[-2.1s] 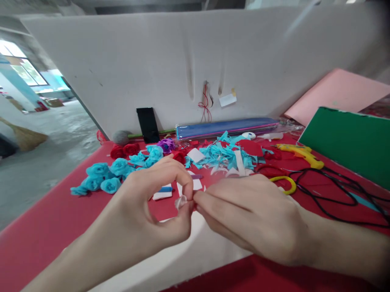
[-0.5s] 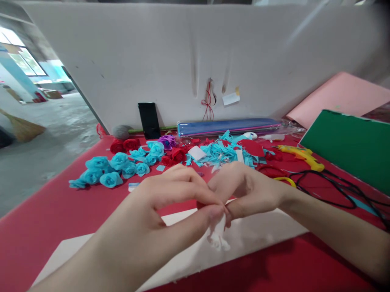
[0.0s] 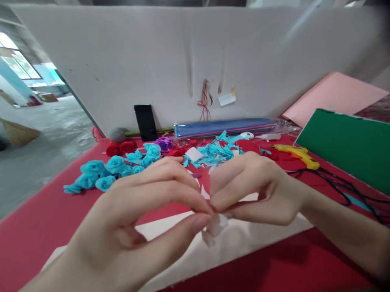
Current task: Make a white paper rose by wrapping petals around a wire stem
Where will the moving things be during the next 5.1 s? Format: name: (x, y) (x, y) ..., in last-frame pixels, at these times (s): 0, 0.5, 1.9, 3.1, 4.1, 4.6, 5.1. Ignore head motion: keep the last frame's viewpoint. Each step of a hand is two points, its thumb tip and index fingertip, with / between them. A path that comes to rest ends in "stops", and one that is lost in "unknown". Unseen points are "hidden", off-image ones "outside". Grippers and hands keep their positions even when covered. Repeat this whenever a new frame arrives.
white paper rose on wire stem: (213, 229) (217, 223) (215, 227) (210, 216) (204, 222) (201, 223) (199, 217)
left hand: (201, 211)/(216, 220) (222, 263)/(214, 227) (206, 240)/(202, 227) (197, 220)/(197, 227) (206, 240)/(199, 213) (203, 244)/(200, 218) (205, 236)/(195, 222)
right hand: (222, 213)/(214, 228) (232, 202)/(220, 217) (235, 208)/(219, 221) (220, 201)/(214, 214) (221, 199)/(209, 208) (217, 208)/(206, 214) (215, 210)/(204, 211)

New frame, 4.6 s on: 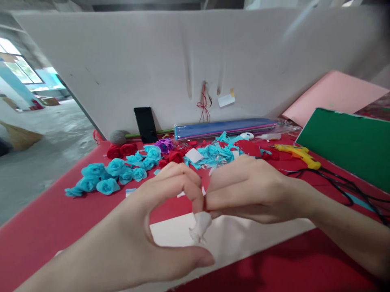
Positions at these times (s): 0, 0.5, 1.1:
left hand: (201, 248)/(198, 222) (204, 240)/(194, 226) (205, 232)/(198, 219)

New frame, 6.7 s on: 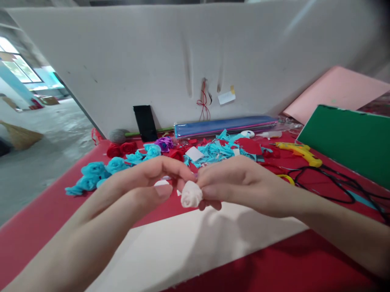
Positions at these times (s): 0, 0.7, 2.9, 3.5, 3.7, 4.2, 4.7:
white paper rose on wire stem: (191, 195) (197, 201) (194, 184) (200, 195) (196, 192) (190, 180) (187, 187)
left hand: (166, 182)/(179, 181) (192, 188)/(198, 195) (171, 174)/(184, 177) (186, 184)/(197, 180) (182, 184)/(190, 178) (185, 187)/(194, 182) (188, 193)/(192, 190)
right hand: (197, 192)/(194, 212) (206, 193)/(209, 207) (200, 180)/(199, 194) (201, 190)/(194, 204) (198, 189)/(197, 205) (196, 181)/(207, 208) (194, 187)/(211, 218)

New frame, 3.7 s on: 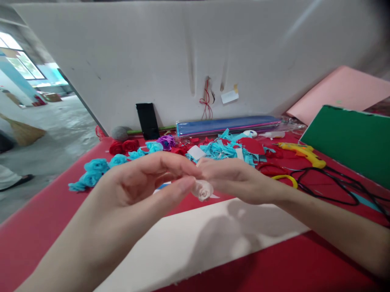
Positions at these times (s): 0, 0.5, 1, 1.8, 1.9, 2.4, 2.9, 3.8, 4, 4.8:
white paper rose on wire stem: (202, 190) (196, 178) (194, 184) (192, 178) (192, 176) (196, 178) (195, 170) (199, 156) (181, 175) (163, 181)
blue pen: (162, 187) (162, 187) (162, 187) (162, 187) (162, 187) (162, 187) (162, 187) (162, 187) (162, 187) (147, 194)
left hand: (188, 181)/(197, 175) (191, 184)/(201, 180) (195, 190)/(199, 187) (200, 181)/(197, 188) (196, 180)/(195, 186) (195, 183)/(200, 186) (197, 173)/(197, 175) (156, 180)/(159, 180) (134, 191)/(136, 186) (140, 196)/(142, 189)
right hand: (204, 187)/(202, 203) (202, 179)/(213, 205) (201, 185)/(218, 216) (200, 191)/(209, 214) (201, 187)/(206, 212) (208, 182)/(201, 184) (204, 177)/(201, 174) (205, 164)/(205, 172) (185, 177)/(190, 192) (157, 184)/(159, 183)

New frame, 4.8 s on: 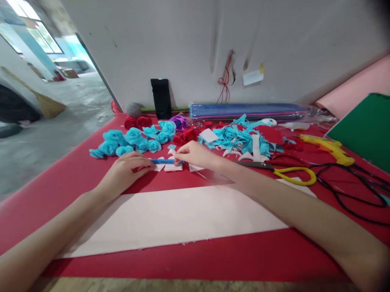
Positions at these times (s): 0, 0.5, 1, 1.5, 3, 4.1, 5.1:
white paper rose on wire stem: (176, 156) (175, 156) (175, 155) (175, 155) (175, 155) (256, 163) (252, 166)
blue pen: (163, 161) (166, 162) (166, 163) (166, 163) (166, 164) hidden (166, 136)
left hand: (153, 167)/(155, 161) (155, 170)/(156, 164) (154, 169)/(155, 162) (154, 169)/(156, 164) (153, 164)/(153, 155) (177, 164)/(178, 166) (252, 140)/(239, 156)
right hand: (170, 158)/(171, 157) (175, 156)/(175, 165) (176, 156)/(175, 165) (175, 156)/(175, 165) (175, 157)/(175, 165) (264, 157)/(236, 161) unknown

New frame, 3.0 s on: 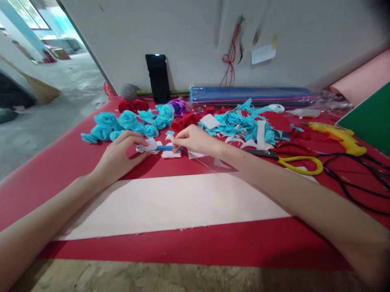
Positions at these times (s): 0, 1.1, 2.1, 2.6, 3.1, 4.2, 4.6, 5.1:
left hand: (149, 149)/(148, 139) (170, 142)/(169, 141) unknown

